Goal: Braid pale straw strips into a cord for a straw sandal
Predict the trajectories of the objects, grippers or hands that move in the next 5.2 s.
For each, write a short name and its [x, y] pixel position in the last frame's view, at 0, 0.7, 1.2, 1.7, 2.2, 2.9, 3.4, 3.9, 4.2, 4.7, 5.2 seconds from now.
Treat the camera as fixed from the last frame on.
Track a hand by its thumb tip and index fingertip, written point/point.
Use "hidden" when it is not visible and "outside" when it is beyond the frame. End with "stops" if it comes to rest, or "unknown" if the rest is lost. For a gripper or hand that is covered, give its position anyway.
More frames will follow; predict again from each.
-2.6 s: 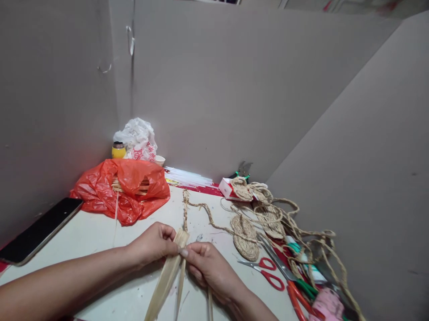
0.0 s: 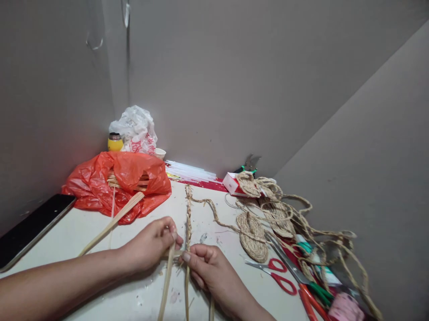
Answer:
narrow pale straw strip: [167, 276] [157, 294] [152, 310] hidden hidden hidden hidden hidden hidden hidden hidden
left hand: [183, 233]/[175, 237] [187, 244]/[180, 250] [181, 258]/[178, 266] [182, 262]/[183, 255] [184, 258]/[187, 269] [177, 257]/[181, 271] [174, 262]/[175, 274] [179, 259]/[179, 273] [184, 255]/[179, 268] [180, 258]/[179, 267] [182, 280]/[187, 267]
right hand: [182, 251]/[192, 272] [185, 247]/[178, 271] [186, 245]/[193, 277] [183, 250]/[193, 283] [184, 249]/[190, 277] [184, 257]/[185, 286] [181, 261]/[191, 278] [181, 255]/[181, 273] [183, 252]/[181, 281] [185, 254]/[188, 274] [185, 256]/[194, 284]

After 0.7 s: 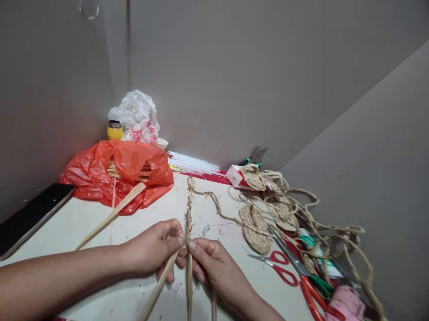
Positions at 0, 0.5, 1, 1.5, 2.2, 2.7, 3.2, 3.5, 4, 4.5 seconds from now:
narrow pale straw strip: [160, 285] [154, 300] hidden hidden hidden hidden hidden hidden hidden hidden
left hand: [191, 236]/[183, 242] [184, 250]/[180, 258] [185, 254]/[186, 247] [188, 250]/[190, 261] [180, 249]/[183, 263] [176, 253]/[177, 265] [182, 251]/[182, 264] [187, 248]/[182, 260] [183, 250]/[182, 259] [185, 271]/[190, 258]
right hand: [188, 239]/[181, 262] [190, 237]/[196, 269] [186, 242]/[196, 275] [188, 241]/[193, 268] [188, 250]/[189, 278] [183, 253]/[194, 270] [185, 247]/[184, 264] [186, 245]/[184, 273] [188, 246]/[192, 266] [188, 249]/[198, 276]

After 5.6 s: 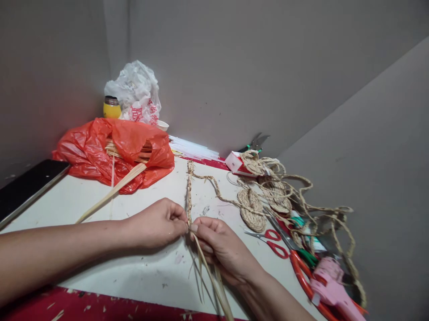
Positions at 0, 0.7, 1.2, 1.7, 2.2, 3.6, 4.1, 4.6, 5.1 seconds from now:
left hand: [191, 228]/[187, 234] [195, 226]/[186, 235] [190, 226]/[184, 237] [190, 230]/[183, 243] [193, 233]/[182, 233] [174, 254]/[180, 251] [184, 213]/[186, 212] [184, 225]/[183, 243] [185, 233]/[174, 238]
right hand: [190, 223]/[200, 239] [190, 225]/[191, 238] [192, 229]/[195, 244] [177, 239]/[173, 255] [207, 222]/[210, 243] [185, 232]/[199, 254] [192, 225]/[189, 238] [186, 232]/[186, 246] [188, 238]/[196, 255]

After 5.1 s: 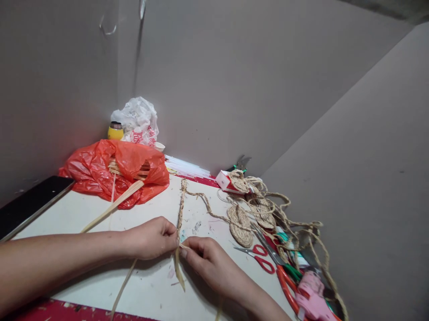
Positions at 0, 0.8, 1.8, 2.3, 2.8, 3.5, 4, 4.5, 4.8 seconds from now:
left hand: [178, 245]/[169, 250] [187, 247]/[179, 250] [186, 251]/[179, 258] [187, 251]/[179, 258] [181, 249]/[177, 256] [161, 272]/[166, 273] [177, 235]/[180, 240] [182, 245]/[176, 254] [179, 246]/[175, 250]
right hand: [181, 249]/[189, 266] [180, 266]/[189, 292] [183, 258]/[185, 266] [179, 252]/[186, 269] [182, 242]/[195, 261] [177, 243]/[189, 267] [179, 240]/[179, 257] [178, 247]/[180, 265] [189, 241]/[194, 257]

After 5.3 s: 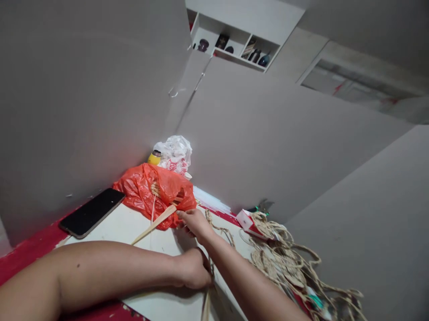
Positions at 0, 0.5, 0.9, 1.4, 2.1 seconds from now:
braided straw cord: [210, 254] [212, 251] [213, 249] [226, 250] [228, 251]
wide pale straw strip: [156, 223] [157, 218] [250, 313] outside outside
right hand: [177, 213]/[182, 220] [182, 196]/[186, 201] [242, 264]/[241, 265] [218, 311]/[222, 309] [223, 297]/[221, 306]

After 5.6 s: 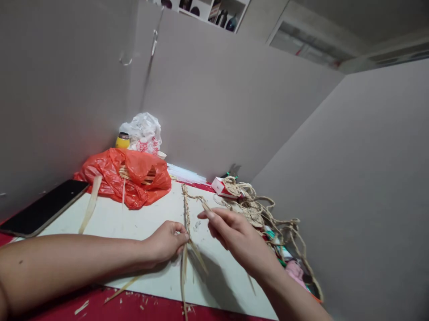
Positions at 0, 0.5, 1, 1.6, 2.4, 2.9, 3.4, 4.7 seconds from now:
braided straw cord: [186, 217] [190, 215] [192, 215] [193, 215] [190, 214] [193, 211] [193, 212] [194, 216]
narrow pale straw strip: [209, 212] [196, 245] [194, 245] [228, 290] [202, 308] [191, 276] [177, 274] [170, 276]
left hand: [193, 236]/[187, 243] [195, 233]/[189, 241] [197, 234]/[191, 241] [199, 236]/[192, 243] [195, 241]/[190, 240] [200, 235]/[194, 231] [191, 238]/[192, 240] [195, 246]/[196, 239]
right hand: [207, 213]/[204, 224] [197, 247]/[202, 257] [195, 248]/[200, 258] [194, 246]/[193, 261] [188, 250]/[189, 268] [194, 231]/[194, 251] [194, 234]/[195, 252] [195, 242]/[195, 254]

